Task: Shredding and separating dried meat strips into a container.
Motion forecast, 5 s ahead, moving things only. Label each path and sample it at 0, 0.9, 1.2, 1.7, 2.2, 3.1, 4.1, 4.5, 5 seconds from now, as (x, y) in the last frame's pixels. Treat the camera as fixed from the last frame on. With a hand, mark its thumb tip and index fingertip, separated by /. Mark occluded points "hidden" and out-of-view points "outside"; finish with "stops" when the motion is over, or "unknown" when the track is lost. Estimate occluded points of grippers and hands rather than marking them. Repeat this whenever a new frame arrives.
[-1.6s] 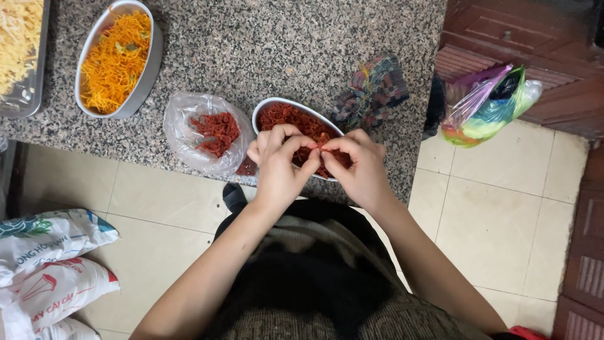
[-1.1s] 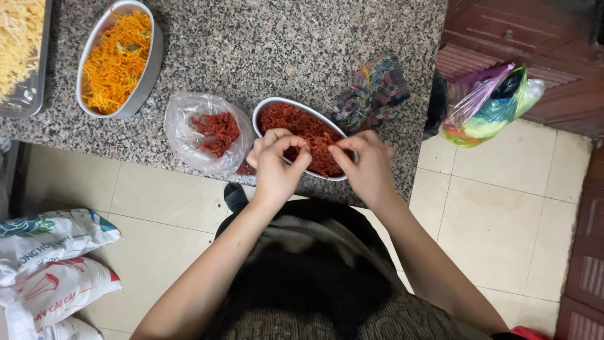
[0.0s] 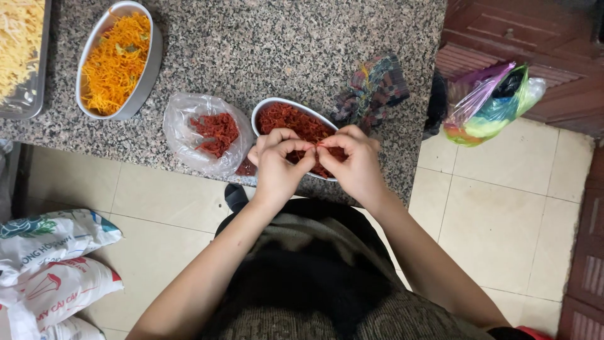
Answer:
red dried meat strip: hidden hidden hidden hidden hidden hidden (322, 165) (319, 154) (318, 151)
left hand: (315, 155)/(310, 148) (315, 158)/(312, 152) (313, 156)/(310, 149) (316, 158)/(314, 150) (317, 158)/(315, 153) (304, 148)/(305, 140) (304, 161)/(307, 150) (316, 165)/(313, 155) (313, 159)/(315, 156)
right hand: (320, 150)/(324, 143) (329, 151)/(326, 147) (331, 149)/(330, 143) (332, 152)/(331, 146) (326, 154)/(329, 149) (335, 153)/(335, 145) (324, 169)/(329, 160) (327, 156)/(326, 151) (325, 151)/(324, 149)

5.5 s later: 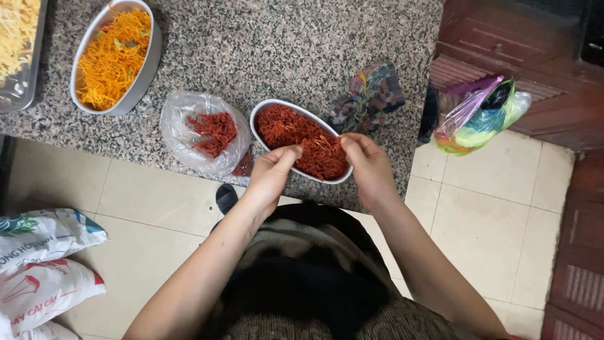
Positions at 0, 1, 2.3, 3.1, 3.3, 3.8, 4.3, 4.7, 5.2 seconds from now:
red dried meat strip: (303, 145) (322, 146) (330, 157) (341, 144) (339, 145) (328, 151) (334, 151) hidden hidden
left hand: (298, 149)/(306, 153) (319, 154)/(318, 149) (318, 166)/(316, 159) (336, 159)/(333, 156) (332, 162)/(333, 159) (330, 161)/(327, 160) (329, 162)/(326, 160) (326, 161)/(319, 160) (305, 166)/(306, 153)
right hand: (346, 141)/(340, 140) (330, 144)/(327, 142) (339, 158)/(335, 158) (350, 141)/(348, 140) (352, 140)/(351, 138) (338, 159)/(336, 154) (345, 151)/(344, 145) (343, 162)/(347, 155) (355, 166)/(350, 158)

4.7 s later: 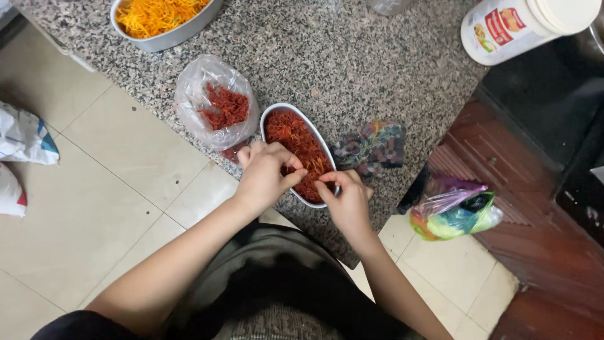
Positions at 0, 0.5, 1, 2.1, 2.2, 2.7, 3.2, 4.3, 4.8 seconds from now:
red dried meat strip: hidden hidden hidden hidden hidden hidden hidden (289, 145) (304, 152)
left hand: (303, 175)/(297, 172) (281, 171)/(287, 159) (276, 174)/(282, 164) (304, 165)/(308, 168) (301, 166)/(305, 167) (290, 171)/(281, 168) (262, 161)/(259, 153) (283, 156)/(278, 145) (289, 159)/(287, 154)
right hand: (317, 185)/(323, 181) (325, 195)/(324, 186) (318, 168)/(322, 164) (317, 162)/(316, 160) (321, 158)/(319, 158) (309, 172)/(314, 167) (271, 129)/(278, 123) (300, 142)/(304, 140) (317, 152)/(321, 152)

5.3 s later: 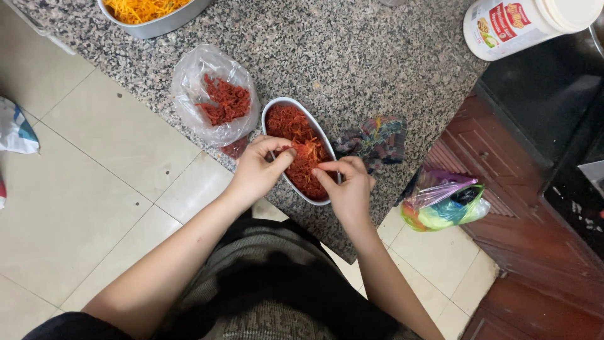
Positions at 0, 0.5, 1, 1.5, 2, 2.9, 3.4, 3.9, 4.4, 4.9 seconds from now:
red dried meat strip: (311, 151) (314, 152) (315, 159) (309, 150) (313, 159) (326, 154) (339, 154) (321, 156) (320, 163) (313, 156)
left hand: (292, 154)/(291, 147) (298, 165)/(298, 144) (305, 170)/(301, 161) (298, 160)/(294, 151) (302, 170)/(297, 163) (319, 168)/(318, 158) (309, 170)/(306, 161) (315, 164)/(313, 159) (315, 172)/(313, 164) (306, 163)/(303, 159)
right hand: (317, 171)/(323, 167) (321, 158)/(317, 158) (325, 157)/(325, 156) (319, 163)/(321, 154) (326, 155)/(329, 150) (335, 163)/(327, 161) (348, 160)/(342, 156) (328, 169)/(324, 164) (326, 166)/(323, 163) (332, 161)/(330, 159)

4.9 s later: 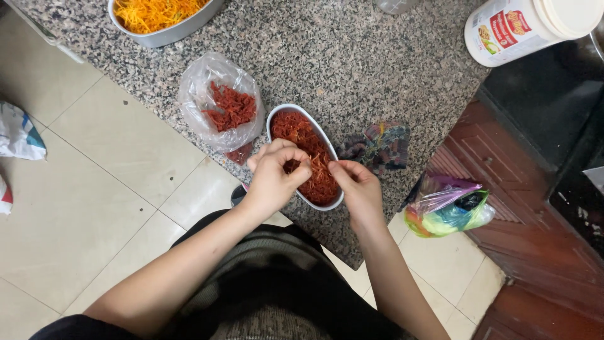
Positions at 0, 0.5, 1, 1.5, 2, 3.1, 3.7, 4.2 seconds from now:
red dried meat strip: hidden hidden hidden hidden (313, 145) (312, 155) (310, 153) (321, 157)
left hand: (308, 168)/(305, 164) (310, 174)/(307, 170) (308, 177)/(300, 175) (291, 144)/(289, 131) (304, 158)/(300, 147) (305, 167)/(302, 158) (302, 163)/(301, 153) (318, 165)/(316, 160)
right hand: (335, 165)/(332, 164) (317, 175)/(319, 172) (324, 178)/(334, 177) (324, 175)/(327, 171) (331, 159)/(333, 150) (321, 164)/(324, 157) (336, 162)/(335, 162) (329, 167)/(326, 166)

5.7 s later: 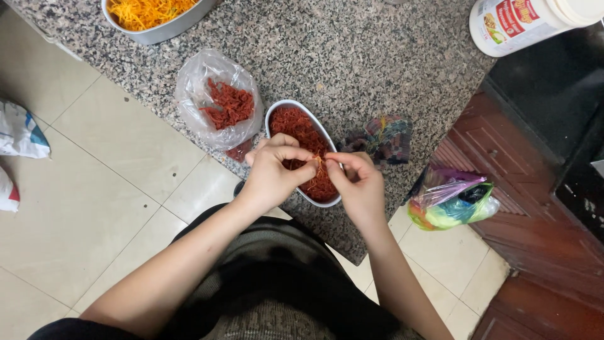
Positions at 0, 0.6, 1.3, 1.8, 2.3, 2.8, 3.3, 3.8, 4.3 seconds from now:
red dried meat strip: (318, 159) (323, 162) (318, 160) (327, 158) (318, 157) (330, 160) (322, 161) (337, 168) hidden
left hand: (315, 170)/(312, 161) (318, 175)/(314, 166) (314, 169)/(310, 162) (317, 171)/(316, 162) (311, 166)/(309, 159) (300, 155)/(298, 149) (317, 174)/(314, 167) (297, 146)/(294, 142) (289, 144)/(287, 130)
right hand: (330, 165)/(329, 158) (326, 166)/(323, 162) (321, 166)/(322, 161) (334, 161)/(326, 158) (322, 163)/(321, 159) (333, 164)/(330, 161) (326, 165)/(323, 162) (341, 171)/(338, 169) (330, 173)/(331, 168)

